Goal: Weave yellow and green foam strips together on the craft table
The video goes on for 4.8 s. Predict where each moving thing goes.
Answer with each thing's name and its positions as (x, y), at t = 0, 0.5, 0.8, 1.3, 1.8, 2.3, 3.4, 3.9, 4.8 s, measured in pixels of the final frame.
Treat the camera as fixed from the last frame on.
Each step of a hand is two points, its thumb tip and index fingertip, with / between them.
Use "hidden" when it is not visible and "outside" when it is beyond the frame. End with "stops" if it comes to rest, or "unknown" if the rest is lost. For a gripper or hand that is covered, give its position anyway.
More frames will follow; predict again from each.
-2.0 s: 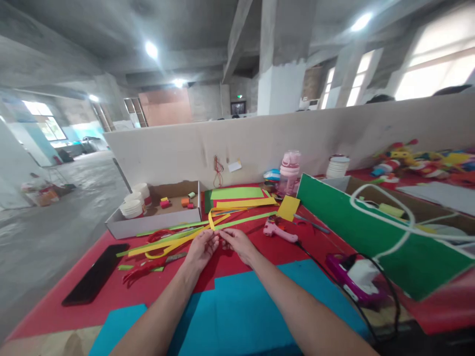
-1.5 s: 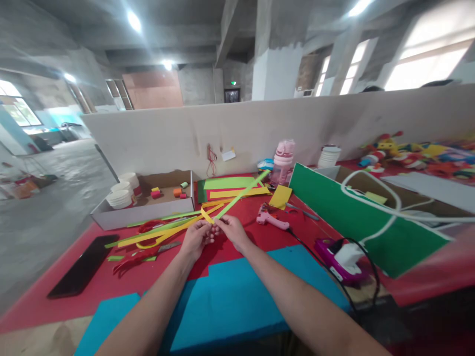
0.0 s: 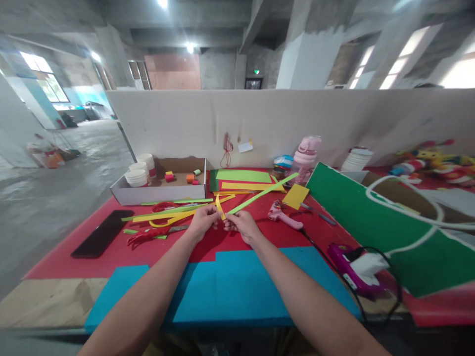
yellow foam strip: (218, 204) (219, 203) (219, 200) (217, 201) (218, 201) (224, 198) (230, 199) stops
green foam strip: (261, 194) (268, 198) (269, 198) (269, 197) (270, 211) (257, 260) (180, 220) (179, 215) (180, 201)

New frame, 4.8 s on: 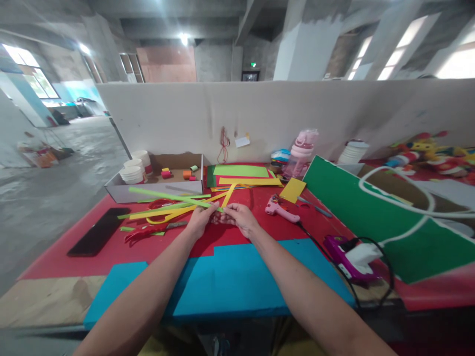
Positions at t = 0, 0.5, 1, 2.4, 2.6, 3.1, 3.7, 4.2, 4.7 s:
yellow foam strip: (229, 194) (235, 196) (240, 199) (204, 243) (192, 231) (183, 212) (187, 205) (210, 194) (205, 182)
green foam strip: (176, 197) (190, 183) (203, 180) (223, 191) (230, 191) (229, 191) (234, 195) (250, 193) (245, 191)

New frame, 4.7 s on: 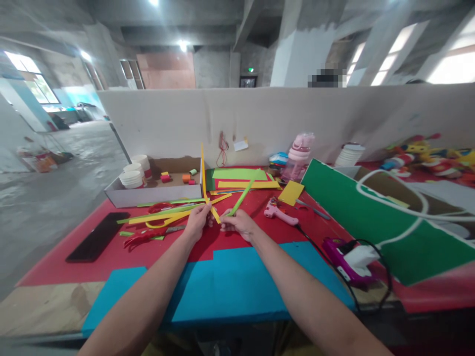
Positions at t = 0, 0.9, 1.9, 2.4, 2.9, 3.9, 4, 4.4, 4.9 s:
yellow foam strip: (204, 186) (215, 195) (215, 193) (216, 195) (225, 191) (230, 195) (227, 194) stops
green foam strip: (243, 195) (257, 196) (253, 192) (251, 202) (269, 201) (229, 179) (236, 185) (229, 225) (207, 245)
left hand: (214, 202)/(213, 211) (223, 211)/(217, 216) (219, 208)/(216, 213) (221, 212)/(218, 216) (229, 217)/(224, 212) (221, 209)/(217, 215) stops
right hand: (218, 219)/(222, 219) (221, 210)/(222, 213) (222, 210)/(221, 211) (221, 212)/(222, 212) (225, 208)/(227, 210) (222, 209)/(223, 213) stops

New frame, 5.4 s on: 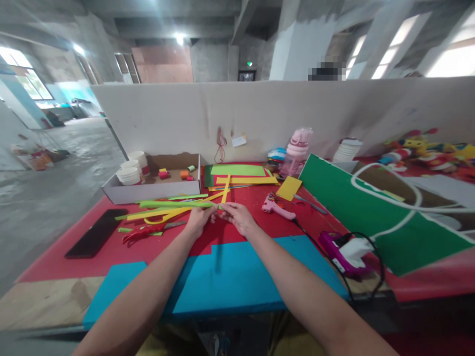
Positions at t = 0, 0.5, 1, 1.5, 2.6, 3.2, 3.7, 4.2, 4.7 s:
yellow foam strip: (226, 190) (227, 186) (231, 183) (249, 196) (248, 200) (240, 250) (187, 240) (174, 195) (182, 184)
green foam strip: (180, 204) (218, 238) (192, 184) (209, 182) (215, 191) (214, 192) (221, 192) stops
left hand: (220, 205)/(216, 210) (220, 206)/(216, 210) (213, 199)/(210, 209) (221, 205)/(218, 210) stops

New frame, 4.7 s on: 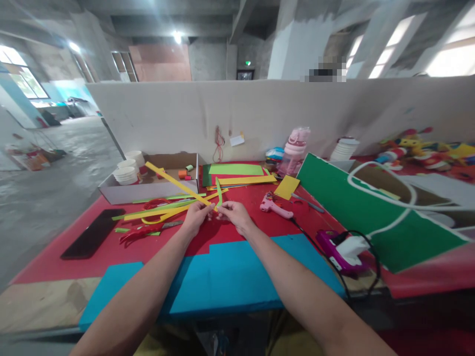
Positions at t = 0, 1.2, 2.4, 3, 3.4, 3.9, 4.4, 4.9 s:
yellow foam strip: (180, 184) (192, 190) (200, 184) (202, 185) (204, 184) (206, 184) (222, 191) (221, 190)
green foam strip: (220, 192) (232, 183) (244, 185) (250, 200) (244, 228) (170, 212) (173, 203) (173, 202)

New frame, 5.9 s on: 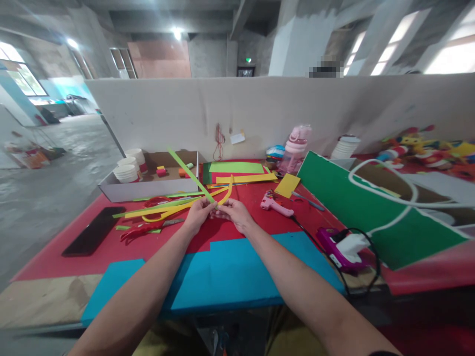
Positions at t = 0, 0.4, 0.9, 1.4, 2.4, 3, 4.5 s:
yellow foam strip: (229, 191) (235, 192) (234, 194) (246, 204) (212, 243) (178, 227) (183, 184)
green foam strip: (192, 176) (197, 177) (198, 176) (197, 176) (226, 177) (229, 174) (230, 188)

